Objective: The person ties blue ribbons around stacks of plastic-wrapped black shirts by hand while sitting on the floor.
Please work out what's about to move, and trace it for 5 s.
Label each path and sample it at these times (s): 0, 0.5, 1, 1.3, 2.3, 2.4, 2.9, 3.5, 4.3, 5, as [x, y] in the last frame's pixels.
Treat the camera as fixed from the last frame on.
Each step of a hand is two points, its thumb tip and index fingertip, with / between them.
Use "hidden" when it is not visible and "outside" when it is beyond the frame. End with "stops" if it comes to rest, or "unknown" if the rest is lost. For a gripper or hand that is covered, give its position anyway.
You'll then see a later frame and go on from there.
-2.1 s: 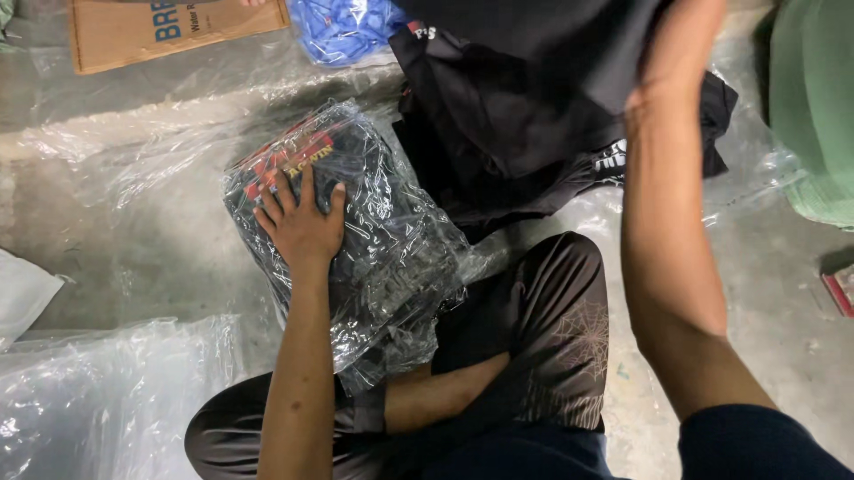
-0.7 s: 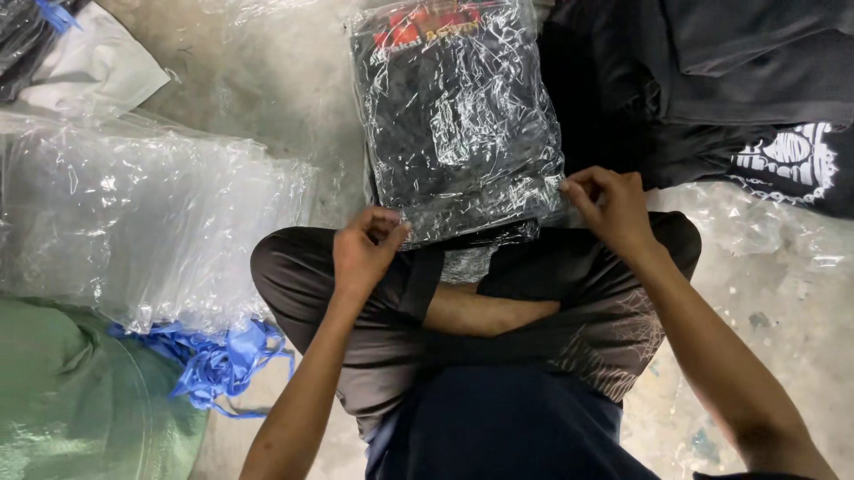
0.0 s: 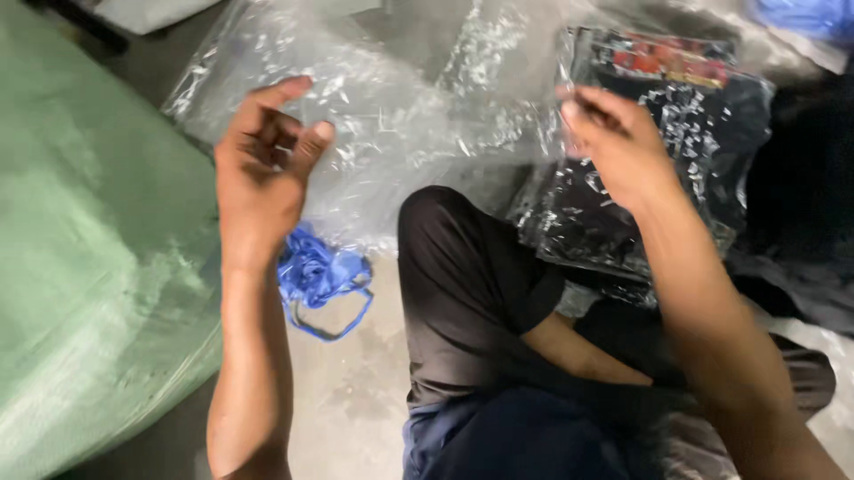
clear plastic bag: [427, 80] [282, 123] [268, 96] [309, 113] [383, 126] stops
black shirt: [667, 160] [667, 160] [667, 160] [667, 160] [667, 160] [667, 160] [663, 141] [670, 135] [674, 144] [669, 146]
clear plastic bag: [667, 160] [667, 160] [667, 160] [667, 160] [667, 160] [642, 161] [645, 146] [656, 142] [663, 150] [660, 153]
left hand: [331, 138]/[314, 105] [306, 218]/[263, 214] unknown
right hand: [565, 124]/[561, 99] [401, 100]/[408, 69] [286, 93]/[282, 35] [349, 149]/[368, 103] [767, 209]/[785, 192] [723, 257]/[757, 243] [736, 250]/[748, 241] [758, 248]/[760, 251] [704, 255]/[695, 245] [646, 242]/[645, 222]

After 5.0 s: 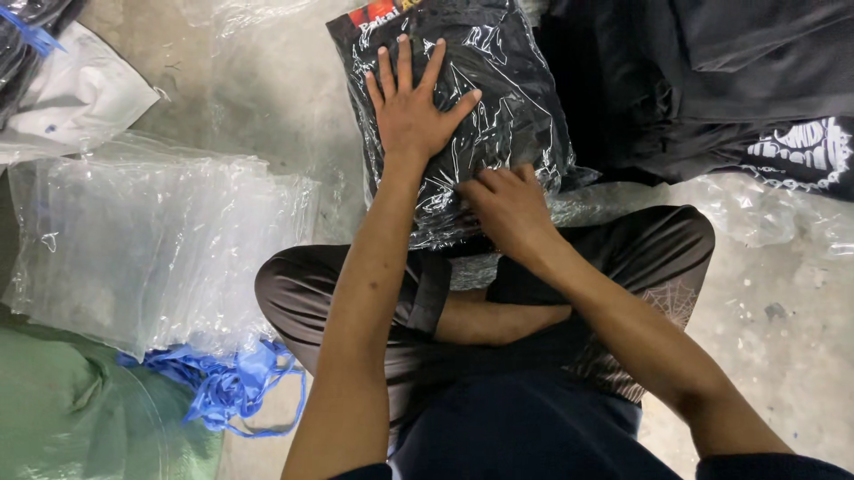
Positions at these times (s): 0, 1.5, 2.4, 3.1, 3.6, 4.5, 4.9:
black shirt: [454, 107] [484, 139] hidden [744, 56] stops
clear plastic bag: [456, 113] [472, 109] [468, 103] [467, 124] [447, 108] [75, 216] [51, 277]
left hand: [481, 101]/[442, 47] [462, 70]/[421, 34] [486, 117]/[451, 72] [433, 271]/[418, 195] [398, 208]/[380, 205] [83, 280]/[83, 280] outside
right hand: [473, 210]/[461, 193] [517, 207]/[539, 244] unknown

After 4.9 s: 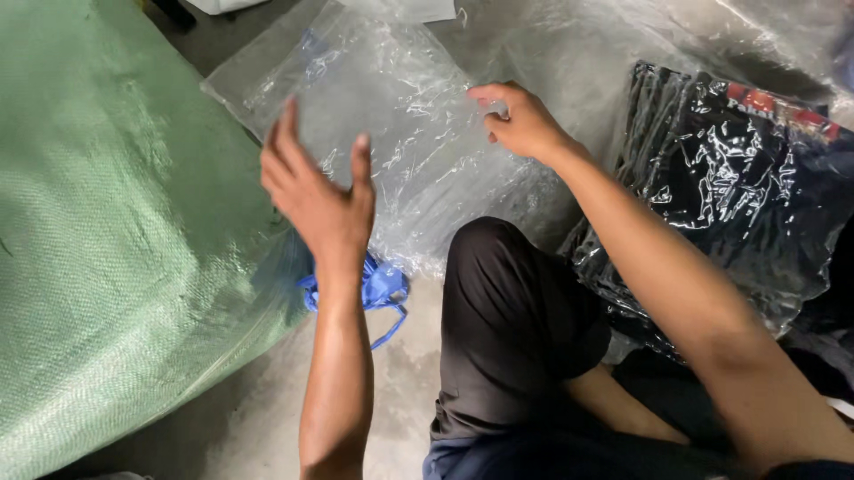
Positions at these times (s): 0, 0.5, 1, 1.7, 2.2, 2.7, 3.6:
clear plastic bag: [374, 120] [386, 119] [421, 144] stops
black shirt: [734, 207] [734, 207] [734, 207] [734, 207] [750, 198] [770, 205] [781, 208]
clear plastic bag: [734, 207] [734, 207] [734, 207] [725, 204] [725, 197] [732, 207] [715, 210]
left hand: [371, 138]/[294, 112] [426, 172]/[389, 149] [444, 142]/[413, 113] [800, 229]/[781, 168] [815, 220]/[790, 150] [823, 219]/[785, 150] [818, 211]/[781, 143]
right hand: [496, 122]/[474, 99] [484, 174]/[471, 157] [714, 335]/[693, 320] [813, 319]/[815, 323] [848, 349]/outside [745, 348]/[746, 340] [746, 367]/[735, 351]

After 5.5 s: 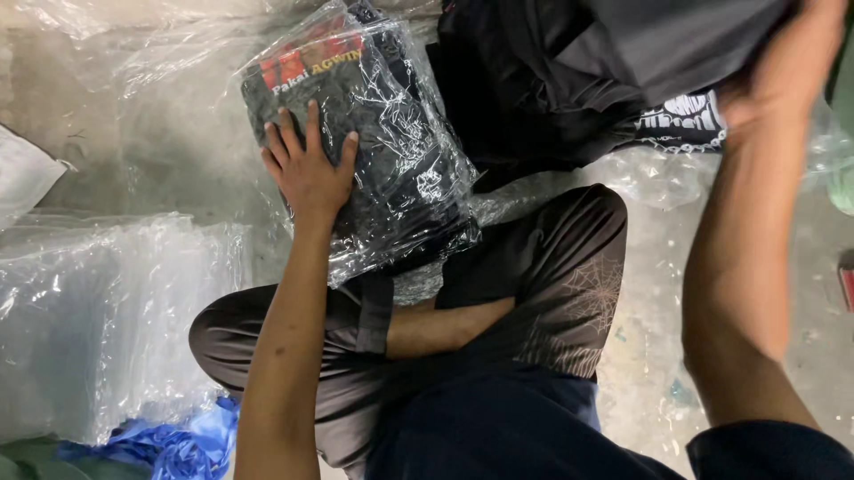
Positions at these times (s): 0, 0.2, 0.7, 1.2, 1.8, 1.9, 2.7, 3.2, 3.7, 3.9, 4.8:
black shirt: [654, 47] [630, 68] [610, 54] stops
clear plastic bag: [367, 140] [364, 142] [347, 165] [327, 160] [40, 318] outside [17, 320] [72, 320] stops
black shirt: [358, 157] [358, 157] [358, 157] [358, 157] [358, 157] [358, 157] [358, 157] [358, 157] [358, 157] [353, 129] [363, 130]
clear plastic bag: hidden hidden hidden hidden [351, 148] [351, 148] [351, 148] [351, 148] [364, 148] [357, 135] [367, 135]
left hand: [354, 144]/[314, 112] [349, 146]/[309, 115] [352, 297]/[332, 268] [310, 261]/[287, 260] [35, 403]/outside outside [161, 306]/[109, 324] [49, 292]/outside [395, 186]/[332, 164] [373, 145]/[310, 127] [367, 87]/[326, 67]
right hand: [736, 3]/outside [657, 104]/[676, 112] [472, 205]/[480, 179] [452, 174]/[470, 157] [240, 224]/[234, 194] [165, 247]/[145, 223] [181, 270]/[175, 225] [481, 208]/[486, 195] [466, 209]/[480, 208] [462, 160]/[474, 161] [475, 191]/[495, 165]

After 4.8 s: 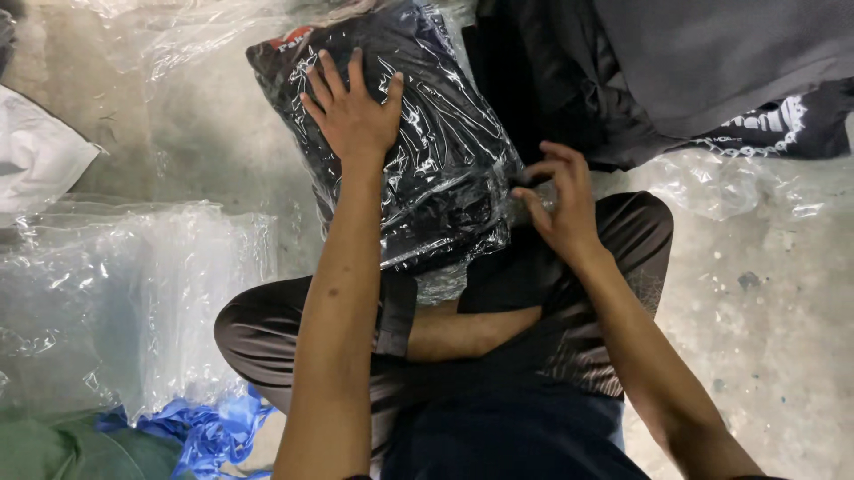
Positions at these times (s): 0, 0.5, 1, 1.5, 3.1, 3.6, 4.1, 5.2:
black shirt: [394, 127] [394, 128] [389, 121] [397, 120] hidden hidden hidden [700, 72]
clear plastic bag: [398, 133] [398, 131] [394, 128] [399, 128] [394, 118] [425, 136] [423, 134] [405, 153]
left hand: [401, 83]/[358, 58] [403, 92]/[373, 58] [400, 90]/[369, 57] [394, 86]/[362, 56] [393, 125]/[338, 93] [390, 125]/[338, 92] [385, 127]/[337, 91] [386, 270]/[379, 269]
right hand: [511, 203]/[536, 176] [469, 211]/[453, 216] [406, 217]/[392, 200] [456, 210]/[447, 210] unknown

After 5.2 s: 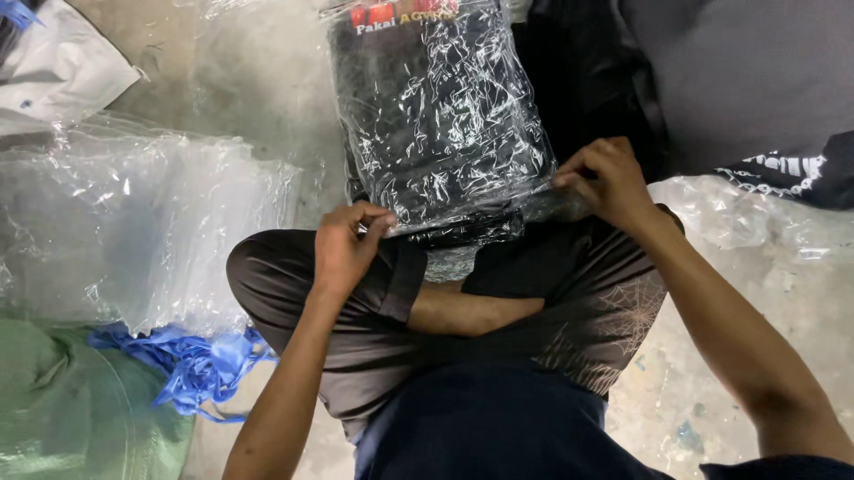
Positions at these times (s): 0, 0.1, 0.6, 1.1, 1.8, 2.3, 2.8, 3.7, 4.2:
clear plastic bag: [440, 117] [438, 115] [397, 106] [70, 241] [105, 220] [120, 222] stops
plastic-wrapped black shirt: [438, 127] [438, 127] [438, 127] [438, 127] [438, 127] [438, 127] [438, 127] [426, 91] [428, 87]
left hand: [402, 228]/[395, 226] [396, 218]/[385, 215] [333, 202]/[315, 209] [42, 317]/outside [167, 212]/[120, 218] [157, 207]/[128, 202] [335, 156]/[276, 104] [452, 104]/[414, 61] [454, 60]/[420, 22]
right hand: [552, 187]/[558, 181] [537, 178]/[548, 168] [504, 163]/[525, 161] [145, 154]/[136, 138] [230, 179]/[222, 165] [473, 195]/[475, 184] [525, 208]/[534, 194] [521, 161]/[533, 145] [532, 157]/[536, 152]

